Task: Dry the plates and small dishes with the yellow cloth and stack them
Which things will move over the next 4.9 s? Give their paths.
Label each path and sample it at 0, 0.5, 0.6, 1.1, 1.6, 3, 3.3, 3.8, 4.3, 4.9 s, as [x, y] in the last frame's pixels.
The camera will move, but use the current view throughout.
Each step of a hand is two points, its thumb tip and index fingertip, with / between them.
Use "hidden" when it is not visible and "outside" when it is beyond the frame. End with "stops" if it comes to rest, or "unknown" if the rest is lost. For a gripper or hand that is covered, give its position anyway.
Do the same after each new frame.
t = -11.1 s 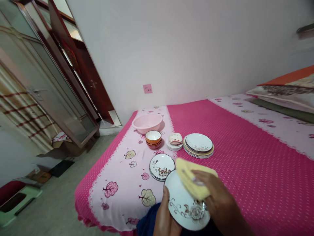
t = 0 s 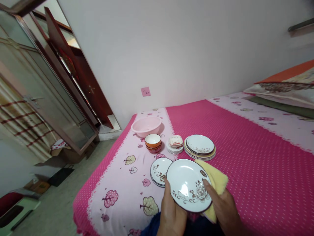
white floral plate with dark rim: [189, 186] [188, 189] [191, 192] [186, 186] [187, 195] [198, 209] [205, 213] [189, 191] [188, 187] [188, 191]
yellow cloth: [215, 184] [202, 172] [206, 178] [193, 195] [223, 178] [239, 187] [214, 176] [211, 176] [215, 183] [212, 182]
left hand: [167, 177]/[181, 171] [166, 179]/[178, 172] [172, 181]/[182, 174] [168, 178]/[184, 177] [167, 182]/[178, 177] [178, 185]/[180, 183] [185, 187]/[185, 182] [171, 177]/[173, 175] [175, 183]/[170, 176] [169, 176]/[169, 174]
right hand: [203, 177]/[202, 173] [207, 181]/[202, 166] [196, 186]/[187, 170] [192, 214]/[179, 209] [239, 191]/[222, 176] [242, 175]/[236, 166] [206, 171]/[198, 169] [208, 169]/[201, 165] [205, 176]/[203, 176] [203, 174]/[200, 171]

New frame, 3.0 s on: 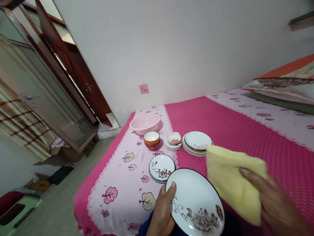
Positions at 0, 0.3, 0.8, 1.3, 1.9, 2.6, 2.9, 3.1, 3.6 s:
white floral plate with dark rim: [195, 203] [201, 207] [187, 186] [186, 182] [186, 187] [191, 201] [181, 181] [187, 184] [190, 200]
yellow cloth: [235, 182] [211, 172] [208, 172] [212, 178] [209, 177] [219, 206] [195, 214] [210, 213] [218, 193]
left hand: [176, 181]/[178, 179] [183, 183]/[183, 178] [169, 173]/[172, 171] [173, 179]/[169, 172] [167, 173]/[167, 170] [175, 174]/[176, 171] [164, 173]/[163, 170] [170, 176]/[169, 170] [176, 201]/[179, 186]
right hand: [238, 170]/[233, 161] [203, 167]/[195, 165] [206, 165]/[199, 161] [202, 172]/[201, 172] [201, 170]/[197, 167] [200, 178]/[195, 177] [191, 181]/[190, 174] [199, 178]/[195, 177] [192, 173]/[183, 164]

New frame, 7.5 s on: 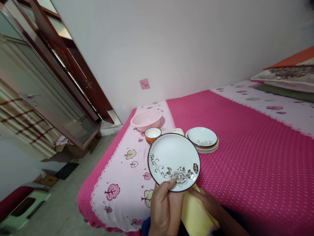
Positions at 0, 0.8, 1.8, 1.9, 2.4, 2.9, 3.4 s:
white floral plate with dark rim: [174, 163] [177, 170] [196, 194] [195, 190] [182, 179] [181, 180] [186, 183]
yellow cloth: hidden [239, 167] [204, 174] [208, 172] [202, 204] [207, 207] [212, 209]
left hand: [173, 179]/[164, 157] [166, 174]/[171, 165] [174, 182]/[188, 177] [174, 180]/[191, 175] [163, 178]/[176, 171] [158, 180]/[170, 171] [161, 180]/[178, 173]

